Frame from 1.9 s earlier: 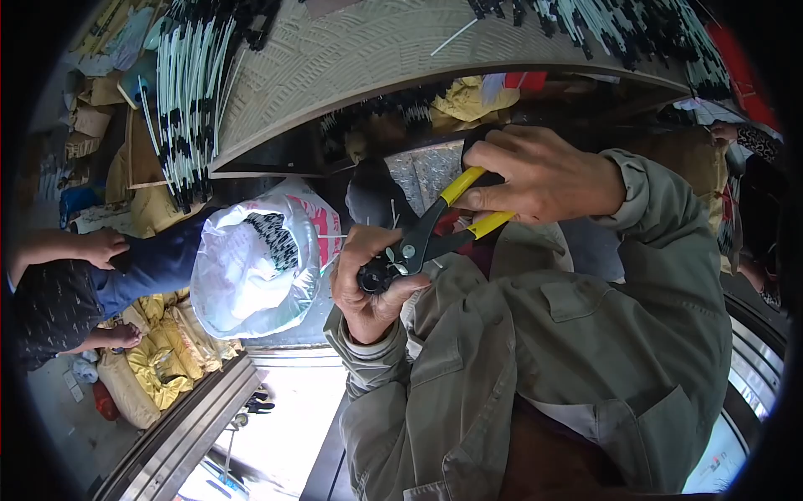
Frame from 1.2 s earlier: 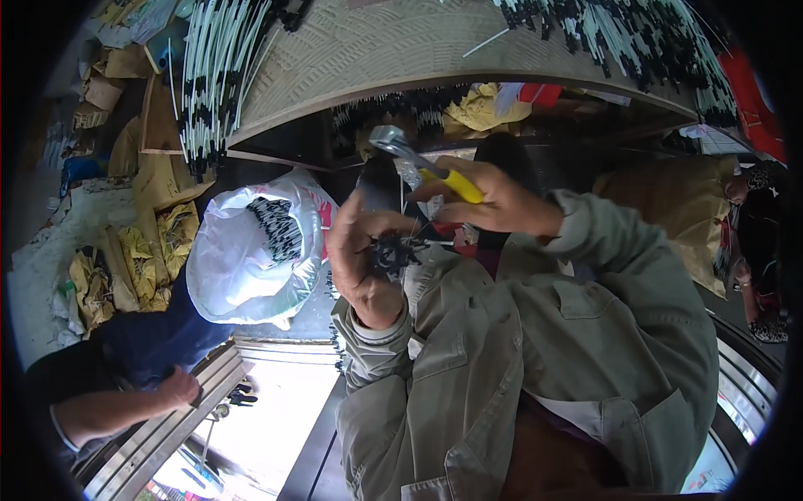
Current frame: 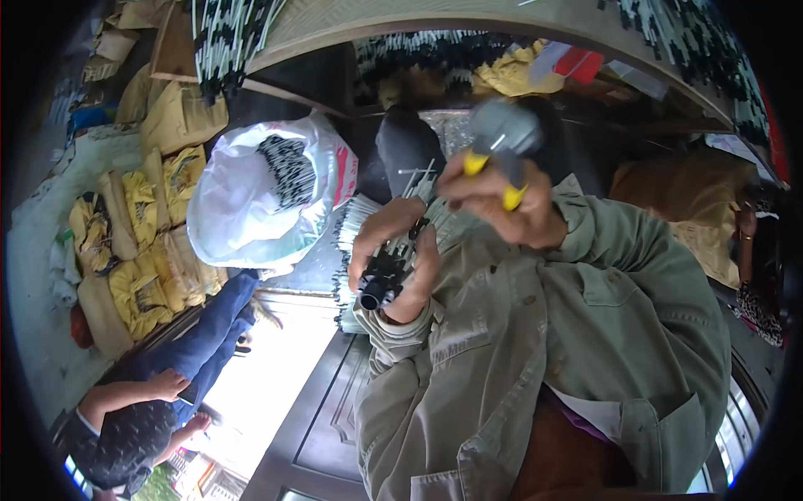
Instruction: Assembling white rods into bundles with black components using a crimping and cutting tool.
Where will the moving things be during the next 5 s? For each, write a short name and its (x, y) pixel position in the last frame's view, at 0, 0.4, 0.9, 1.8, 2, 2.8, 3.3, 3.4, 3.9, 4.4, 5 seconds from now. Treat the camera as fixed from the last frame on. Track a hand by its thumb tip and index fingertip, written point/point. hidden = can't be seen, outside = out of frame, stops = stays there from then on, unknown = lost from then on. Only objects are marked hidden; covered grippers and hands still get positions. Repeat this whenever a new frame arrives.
yellow-handled cutting pliers: (499, 157) (410, 142) (453, 144) (465, 164) (482, 175) (432, 130) (472, 143) (469, 147) (510, 201) (516, 214) (526, 193)
bundle of white rods with black fittings: (391, 257) (392, 240) (383, 238) (390, 235) (388, 233) (394, 231) (385, 222) (384, 223) (412, 230) (413, 238) (427, 208)
left hand: (433, 232)/(408, 216) (433, 225)/(349, 208) (431, 209)/(403, 206) (429, 206)/(409, 202) (435, 212)/(410, 207) (445, 205)/(418, 199) (429, 184)/(408, 191) (427, 185)/(407, 192) (471, 253)/(430, 198) (455, 287)/(424, 199) (457, 279)/(436, 192)
right hand: (462, 200)/(448, 188) (412, 198)/(403, 188) (476, 131)/(458, 114) (484, 131)/(467, 118) (486, 165)/(466, 146) (455, 168)/(446, 147) (443, 126)/(432, 111) (444, 128)/(438, 113) (531, 205)/(547, 209) (559, 225)/(522, 205) (578, 208)/(530, 184)

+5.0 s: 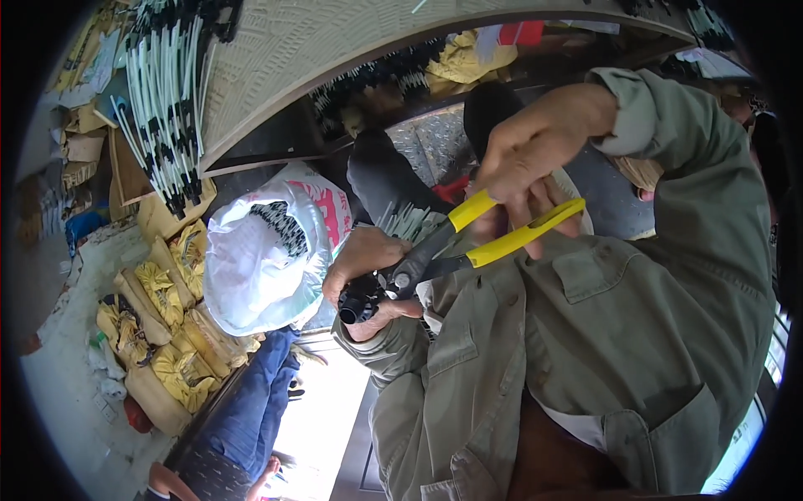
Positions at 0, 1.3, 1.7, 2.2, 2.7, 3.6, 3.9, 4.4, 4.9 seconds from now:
yellow-handled cutting pliers: (462, 238) (406, 219) (393, 235) (412, 243) (421, 228) (407, 216) (393, 228) (310, 329) (392, 208)
bundle of white rods with black fittings: (379, 276) (350, 273) (339, 283) (347, 288) (355, 279) (347, 282) (369, 277) (372, 276) (357, 278)
left hand: (425, 331)/(384, 256) (393, 284)/(349, 237) (375, 282)/(330, 246) (392, 310)/(340, 258) (393, 300)/(337, 252) (352, 328)/(335, 247) (404, 299)/(340, 239) (406, 315)/(361, 228) (403, 305)/(350, 227)
right hand: (517, 242)/(470, 219) (466, 195)/(448, 183) (437, 225)/(432, 200) (463, 244)/(445, 213) (462, 235)/(444, 203) (457, 198)/(447, 185) (453, 142)/(406, 136) (429, 147)/(379, 125) (464, 150)/(445, 140)

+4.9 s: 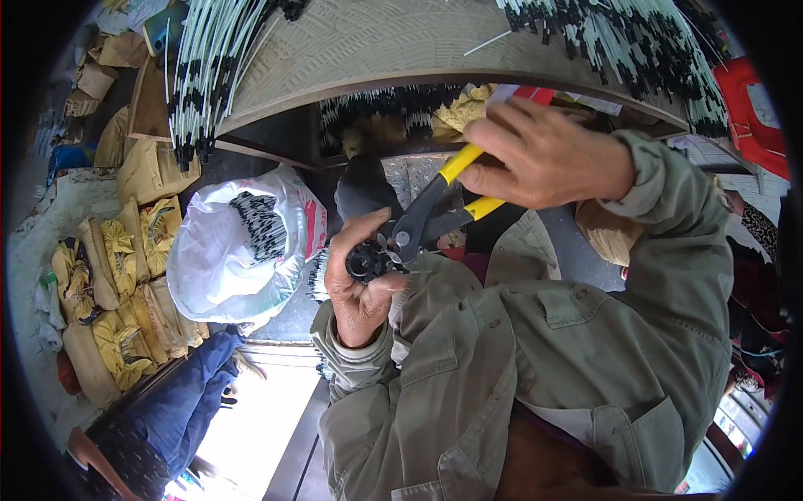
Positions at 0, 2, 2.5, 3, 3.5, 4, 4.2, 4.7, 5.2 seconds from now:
yellow-handled cutting pliers: (452, 190) (419, 46) (419, 46) (419, 46) (419, 46) (419, 46) (419, 46) (419, 46) hidden
bundle of white rods with black fittings: (373, 261) (383, 279) (388, 263) (412, 283) (418, 302) (411, 308) (411, 292) (397, 278) (411, 270)
left hand: (414, 293)/(375, 215) (315, 266)/(316, 260) (369, 266)/(361, 240) (387, 299)/(385, 264) (404, 309)/(408, 300) (396, 317)/(408, 309) (422, 315)/(407, 309) (393, 299)/(387, 271) (409, 286)/(409, 260)
right hand: (488, 177)/(477, 164) (421, 310)/(353, 265) (405, 285)/(400, 257) (421, 292)/(414, 273) (428, 318)/(426, 290) (435, 318)/(429, 293) (425, 289)/(424, 264) (421, 245)/(382, 220) (314, 6)/(299, 3)

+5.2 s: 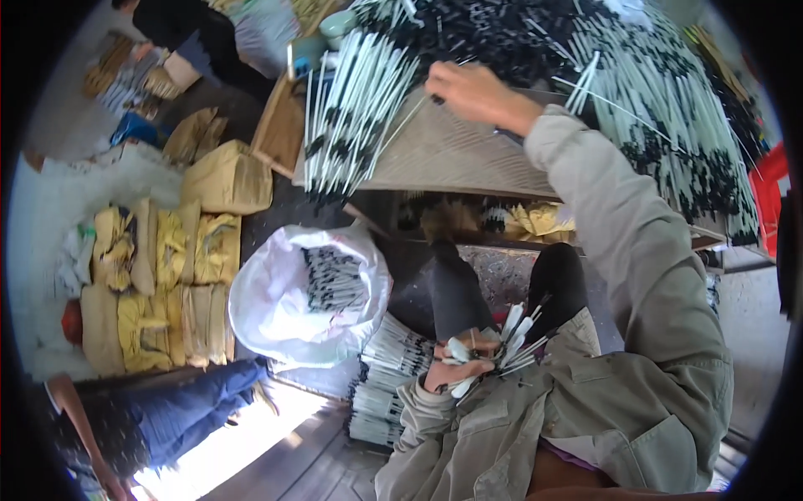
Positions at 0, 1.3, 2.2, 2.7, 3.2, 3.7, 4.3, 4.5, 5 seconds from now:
bundle of white rods with black fittings: (492, 353) (519, 379) (517, 374) (507, 377) (514, 374) (513, 391) (510, 413) (507, 404) (496, 341)
black plastic hub cap: (438, 98) (517, 369) (518, 363) (503, 366) (511, 366) (515, 384) (513, 406) (510, 396) (506, 344)
left hand: (487, 367)/(491, 345) (518, 378)/(508, 363) (518, 386)/(497, 366) (503, 379)/(486, 355) (511, 383)/(473, 345) (487, 397)/(492, 384) (496, 414)/(491, 397) (495, 400)/(497, 387) (449, 321)/(456, 310)
right hand: (446, 97)/(434, 91) (530, 384)/(528, 358) (526, 362)/(520, 358) (524, 377)/(511, 341) (526, 381)/(520, 354) (528, 399)/(523, 371) (529, 413)/(523, 392) (528, 405)/(520, 382) (516, 363)/(510, 342)

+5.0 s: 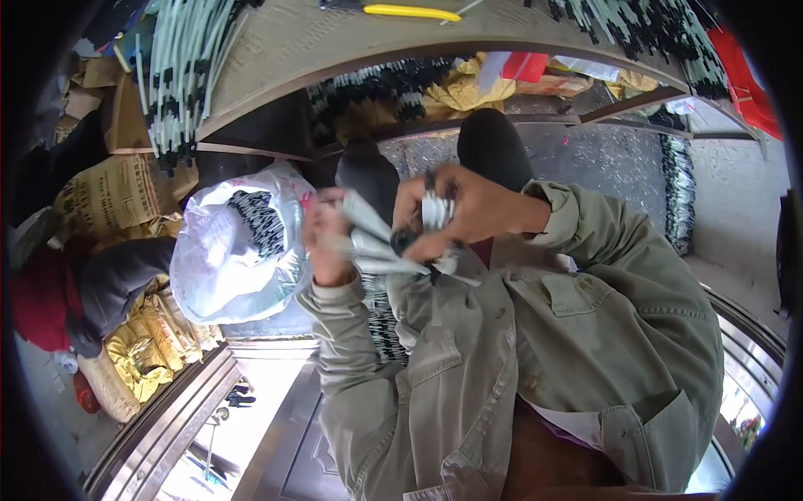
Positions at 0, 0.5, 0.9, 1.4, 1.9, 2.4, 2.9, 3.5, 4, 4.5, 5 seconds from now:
yellow-handled cutting pliers: (395, 9) (395, 9) (395, 9) (395, 9) (395, 9) (395, 9) (395, 9) (395, 9) (405, 6) (455, 193) (459, 214)
bundle of white rods with black fittings: (399, 238) (376, 222) (414, 223) (420, 212) (420, 217) (414, 248) (420, 264) (385, 229) (387, 239) (403, 261) (396, 261)
black plastic hub cap: (403, 240) (385, 224) (418, 223) (422, 218) (422, 222) (417, 251) (420, 273) (386, 236) (394, 252) (399, 269) (397, 267)
left hand: (343, 227)/(351, 211) (398, 258)/(345, 243) (418, 243)/(386, 209) (421, 240)/(413, 215) (435, 238)/(413, 214) (432, 264)/(419, 237) (440, 273)/(426, 255) (407, 231)/(396, 216) (419, 244)/(404, 226) (417, 257)/(410, 243) (411, 256)/(410, 250)
right hand: (422, 263)/(409, 236) (391, 233)/(393, 210) (426, 240)/(429, 215) (431, 236)/(434, 201) (443, 237)/(430, 195) (447, 263)/(443, 252) (438, 267)/(452, 258) (404, 64)/(416, 59) (409, 48)/(410, 36) (447, 168)/(422, 171) (460, 198)/(449, 187)

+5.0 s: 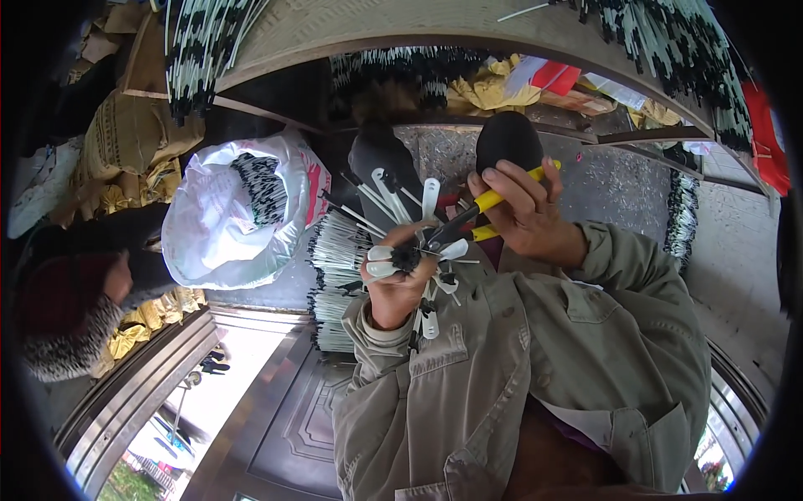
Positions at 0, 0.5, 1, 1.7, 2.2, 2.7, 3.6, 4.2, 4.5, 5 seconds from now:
yellow-handled cutting pliers: (483, 213) (507, 248) (511, 256) (503, 249) (479, 231) (522, 228) outside outside stops
bundle of white rods with black fittings: (405, 250) (427, 278) (428, 279) (427, 274) (426, 255) (436, 265) (220, 214) outside outside outside
black plastic hub cap: (405, 257) (426, 276) (428, 277) (426, 274) (422, 260) (436, 266) hidden hidden hidden hidden
left hand: (423, 248)/(421, 241) (467, 295)/(448, 237) (467, 299)/(453, 242) (470, 293)/(451, 245) (466, 264)/(439, 233) (474, 290)/(457, 249) (179, 237)/(151, 225) outside outside (364, 17)/outside
right hand: (482, 196)/(475, 184) (550, 281)/(530, 243) (551, 280)/(526, 262) (547, 264)/(512, 241) (492, 241)/(489, 224) (553, 244)/(550, 215) (458, 7)/outside outside unknown

